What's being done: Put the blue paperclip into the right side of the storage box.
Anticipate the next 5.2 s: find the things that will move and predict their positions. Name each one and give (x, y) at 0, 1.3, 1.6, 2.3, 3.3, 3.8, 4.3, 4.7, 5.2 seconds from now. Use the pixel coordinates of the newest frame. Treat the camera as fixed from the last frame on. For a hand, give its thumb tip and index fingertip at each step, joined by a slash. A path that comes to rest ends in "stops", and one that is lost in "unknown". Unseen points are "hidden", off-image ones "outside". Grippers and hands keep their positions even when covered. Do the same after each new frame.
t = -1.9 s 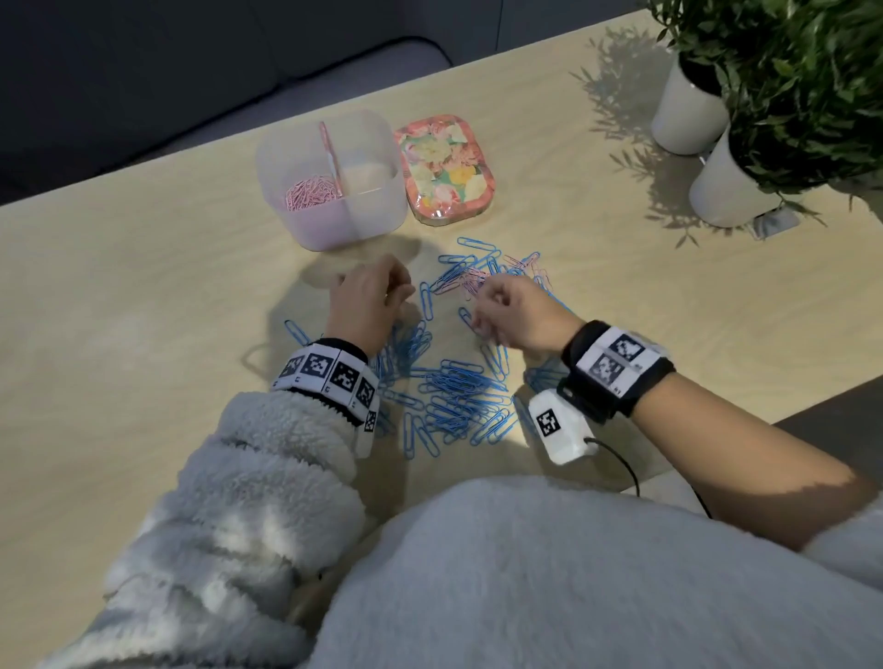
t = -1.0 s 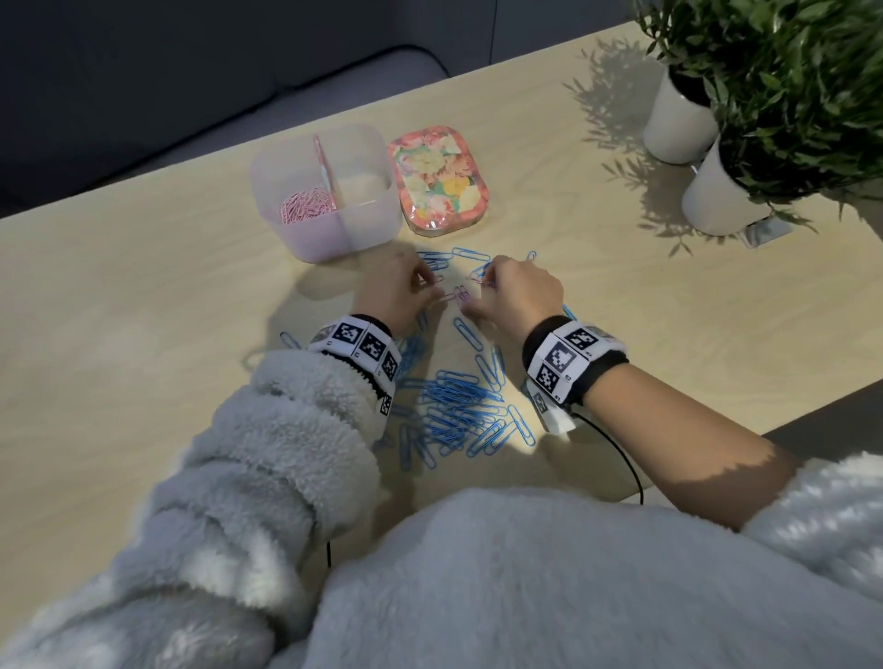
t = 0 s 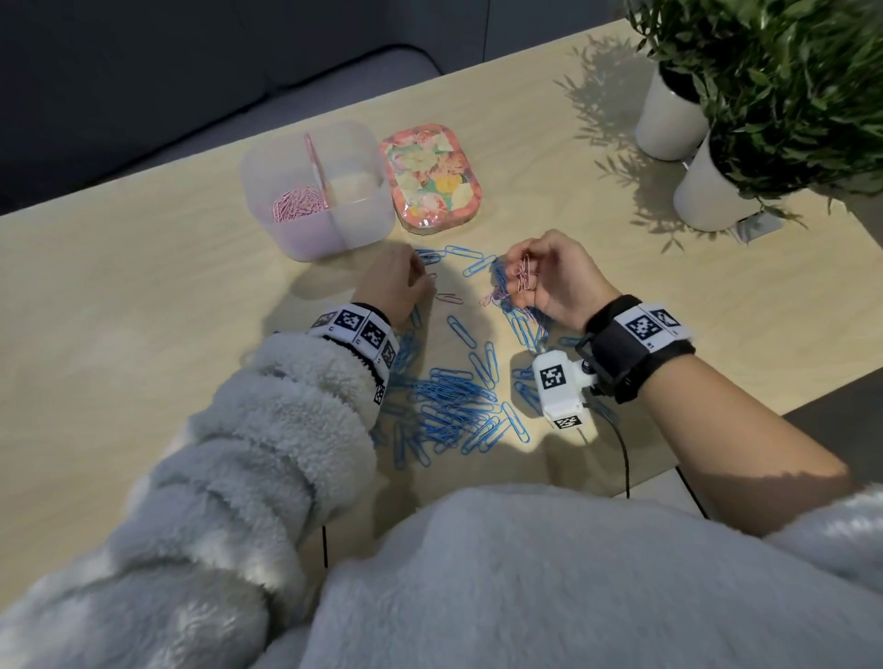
bunch of pink paperclips: (526, 273) (351, 160) hidden hidden hidden hidden hidden hidden hidden
pair of blue paperclips: hidden hidden hidden hidden (599, 296) (634, 298) stops
left hand: (427, 274)/(417, 273) (388, 296)/(383, 298) (289, 239)/(288, 242) (310, 184)/(316, 177) (486, 325)/(473, 319) (506, 340)/(509, 329) (487, 336)/(492, 333) (486, 282)/(490, 280) (482, 280)/(478, 281)
right hand: (523, 249)/(508, 260) (333, 142)/(325, 144) (279, 128)/(284, 134) (558, 292)/(559, 294) (583, 312)/(595, 303) (624, 295)/(616, 290) (547, 367)/(553, 363) (566, 315)/(561, 314) (519, 294)/(524, 289)

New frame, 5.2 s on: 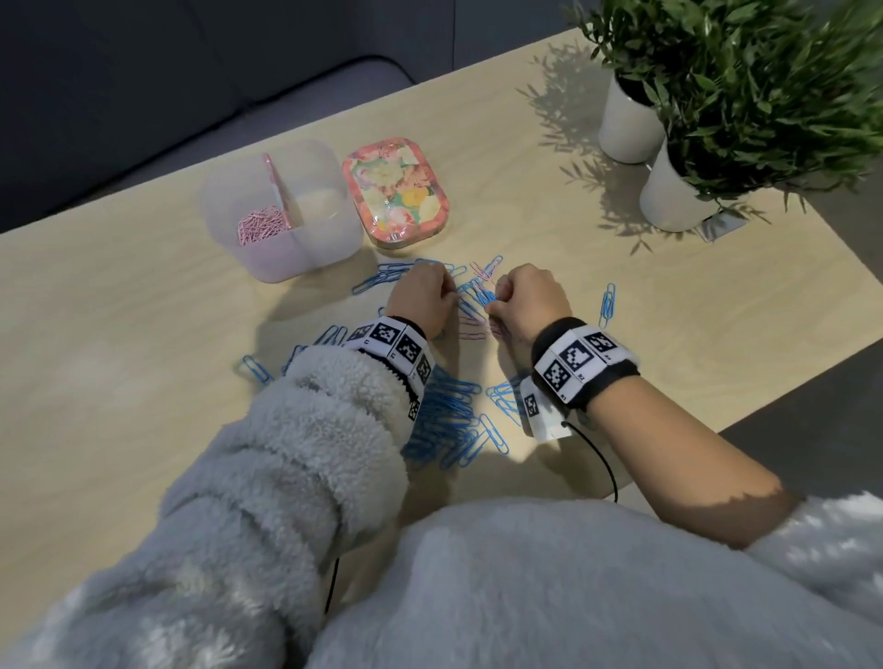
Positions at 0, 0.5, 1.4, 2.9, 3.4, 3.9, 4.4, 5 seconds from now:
small bunch of blue paperclips: (481, 294) (557, 291) hidden hidden (566, 308) stops
blue paperclip: (490, 268) (490, 268) (484, 273) (581, 238) stops
bunch of pink paperclips: (477, 326) (477, 326) (477, 326) (496, 316) (483, 319) (470, 326) (438, 244) hidden
left hand: (454, 292)/(450, 294) (447, 287)/(452, 279) (475, 338)/(469, 318) (471, 314)/(479, 284) (465, 309)/(483, 310) (454, 310)/(457, 312) (281, 197)/(299, 197) (191, 238)/(214, 221)
right hand: (491, 304)/(496, 299) (565, 294)/(567, 293) (515, 271)/(498, 269) (508, 312)/(508, 301) (502, 325)/(497, 319) (498, 313)/(495, 313) (461, 250)/(464, 252) (234, 195)/(236, 202)

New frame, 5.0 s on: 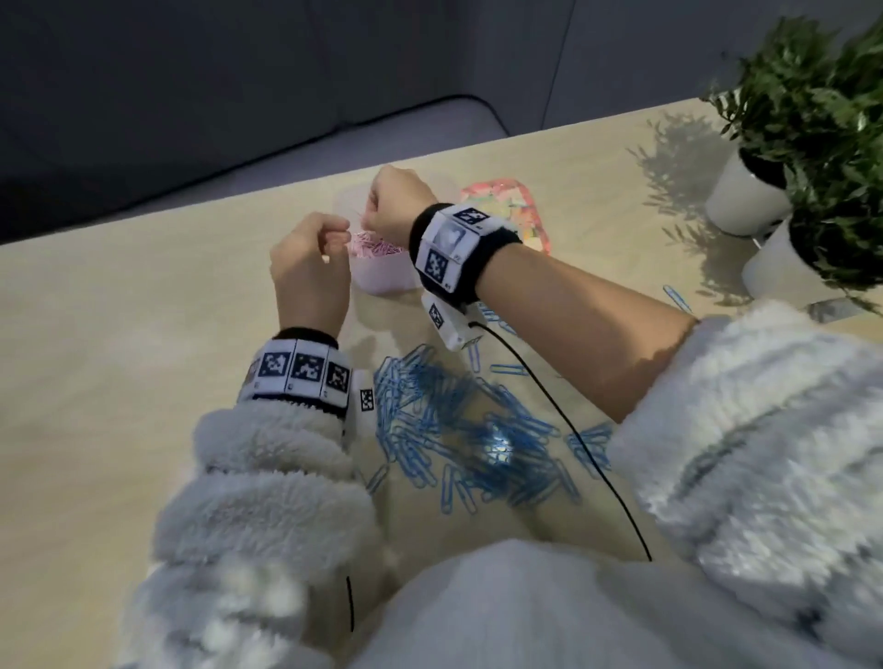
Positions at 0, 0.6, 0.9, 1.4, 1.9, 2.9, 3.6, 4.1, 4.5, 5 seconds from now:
bunch of blue paperclips: hidden hidden hidden hidden hidden hidden (487, 378) (492, 381) (505, 305) (435, 226)
left hand: (331, 246)/(349, 233) (451, 396)/(446, 371) (464, 419)/(469, 398) (506, 353)/(499, 319) (369, 380)/(356, 346) (453, 393)/(431, 364) (481, 409)/(464, 363) (478, 387)/(484, 369) (451, 379)/(455, 367) (427, 295)/(429, 290)
right hand: (368, 212)/(368, 218) (582, 362)/(585, 357) (567, 388)/(568, 392) (516, 270)/(513, 268) (511, 216)/(496, 224) (506, 341)/(497, 326) (578, 359)/(581, 358) (512, 381)/(496, 372) (503, 309)/(504, 290) (432, 197)/(443, 198)

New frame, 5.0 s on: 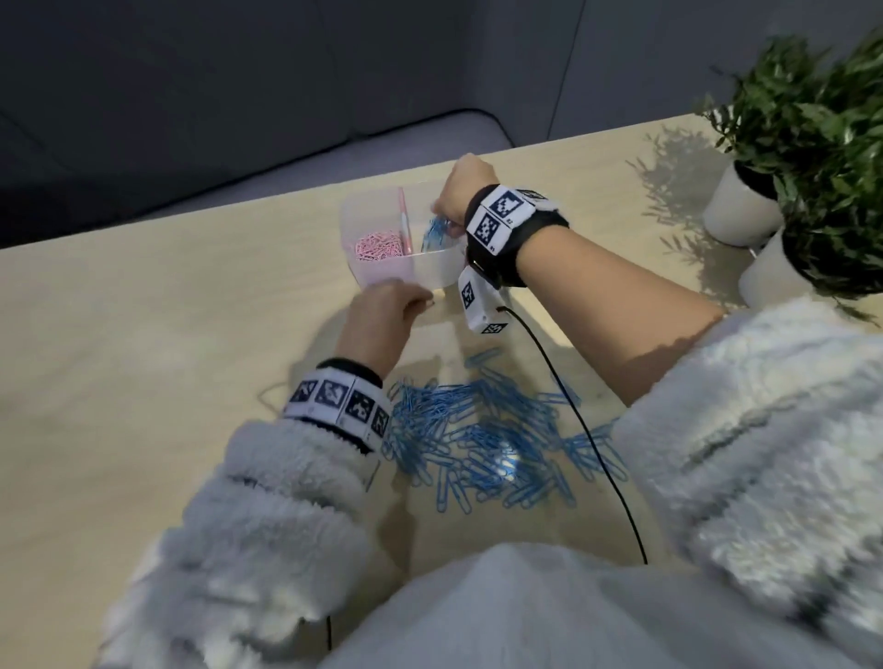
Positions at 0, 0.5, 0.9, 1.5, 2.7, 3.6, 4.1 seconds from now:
bunch of blue paperclips: hidden hidden (462, 395) (478, 394) (443, 216) hidden hidden
left hand: (427, 297)/(430, 292) (457, 226)/(456, 236) (468, 414)/(454, 382) (465, 400)/(468, 389) (441, 216)/(428, 210) (357, 485)/(318, 447) (416, 464)/(380, 410)
right hand: (435, 204)/(445, 205) (529, 269)/(520, 278) (480, 344)/(479, 328) (502, 390)/(491, 384) (507, 242)/(500, 259) (353, 438)/(326, 413) (448, 387)/(447, 356)

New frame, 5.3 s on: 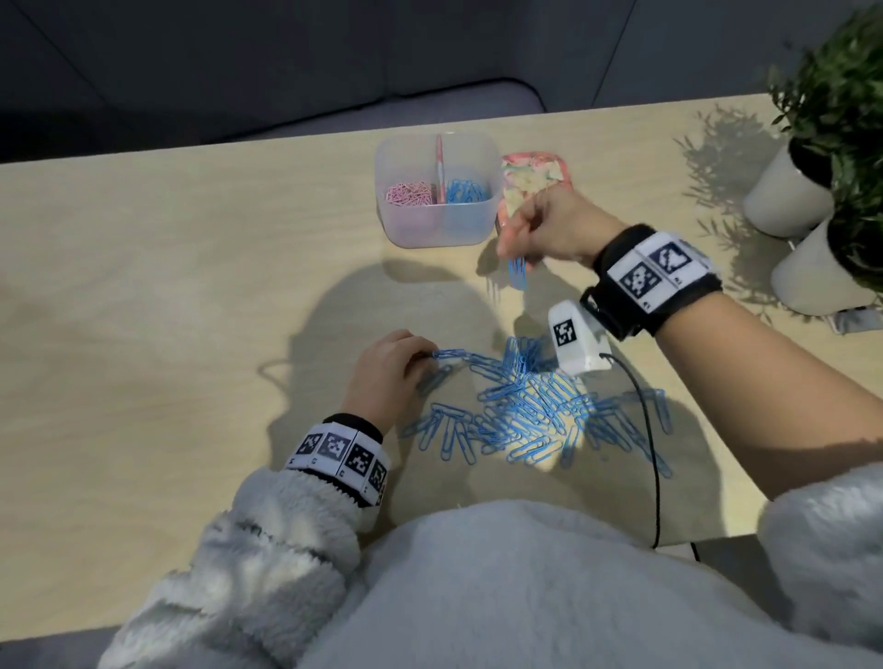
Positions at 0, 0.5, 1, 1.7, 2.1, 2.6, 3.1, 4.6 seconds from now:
bunch of blue paperclips: (517, 270) (470, 188) hidden hidden hidden hidden hidden hidden
small bunch of blue paperclips: (444, 356) (458, 230) (473, 188) hidden hidden hidden hidden hidden
bunch of blue paperclips: hidden hidden hidden (469, 362) (462, 365) (514, 262) (467, 179) hidden
small bunch of blue paperclips: hidden hidden hidden hidden hidden (452, 363) (452, 363) (468, 182)
left hand: (432, 358)/(436, 352) (452, 230)/(451, 226) (481, 155)/(468, 170) (443, 378)/(442, 367) (448, 369)/(456, 356) (434, 359)/(437, 353) (428, 352)/(437, 347) (472, 154)/(470, 171)
right hand: (499, 254)/(501, 252) (490, 147)/(472, 155) (546, 236)/(529, 240) (463, 379)/(479, 350) (485, 362)/(470, 355) (500, 246)/(498, 235) (471, 144)/(471, 138) (529, 343)/(522, 337)

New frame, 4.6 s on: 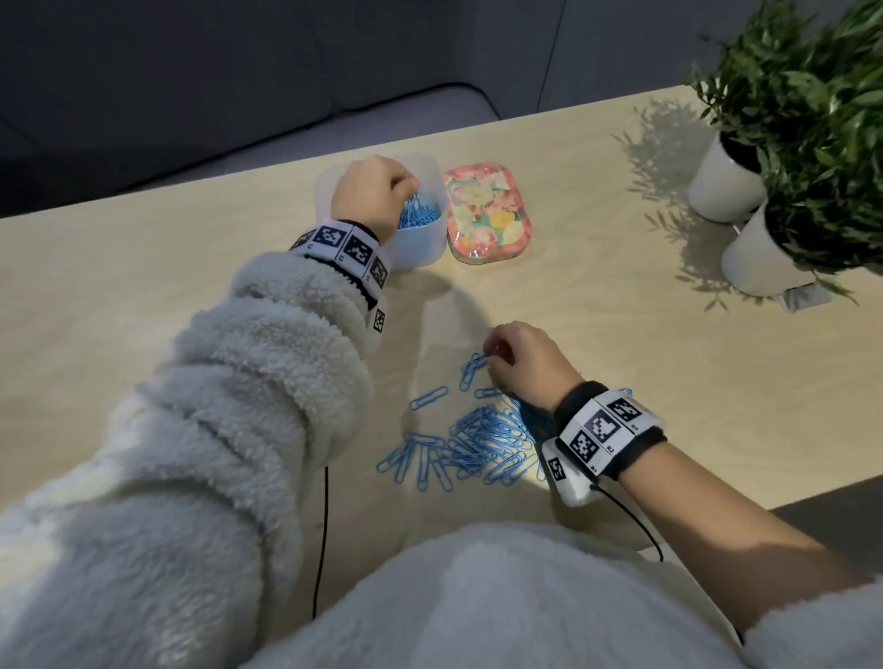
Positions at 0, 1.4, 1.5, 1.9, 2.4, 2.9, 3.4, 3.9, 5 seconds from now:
bunch of blue paperclips: hidden (418, 417) (417, 409) (434, 388) (459, 369) (418, 167) hidden hidden hidden
bunch of blue paperclips: hidden hidden hidden (481, 450) (481, 450) (481, 450) (481, 450) (500, 443) (483, 388)
left hand: (411, 179)/(412, 195) (400, 425)/(404, 414) (395, 417)/(398, 407) (388, 366)/(388, 357) (414, 201)/(414, 190) (391, 344)/(403, 344) (465, 431)/(446, 409) (502, 485)/(480, 380) (463, 385)/(475, 369)
right hand: (494, 360)/(487, 353) (434, 412)/(429, 402) (429, 412)/(431, 394) (450, 388)/(441, 378) (471, 376)/(464, 369) (414, 181)/(425, 168) (505, 286)/(503, 278) (585, 445)/(597, 393) (502, 379)/(487, 373)

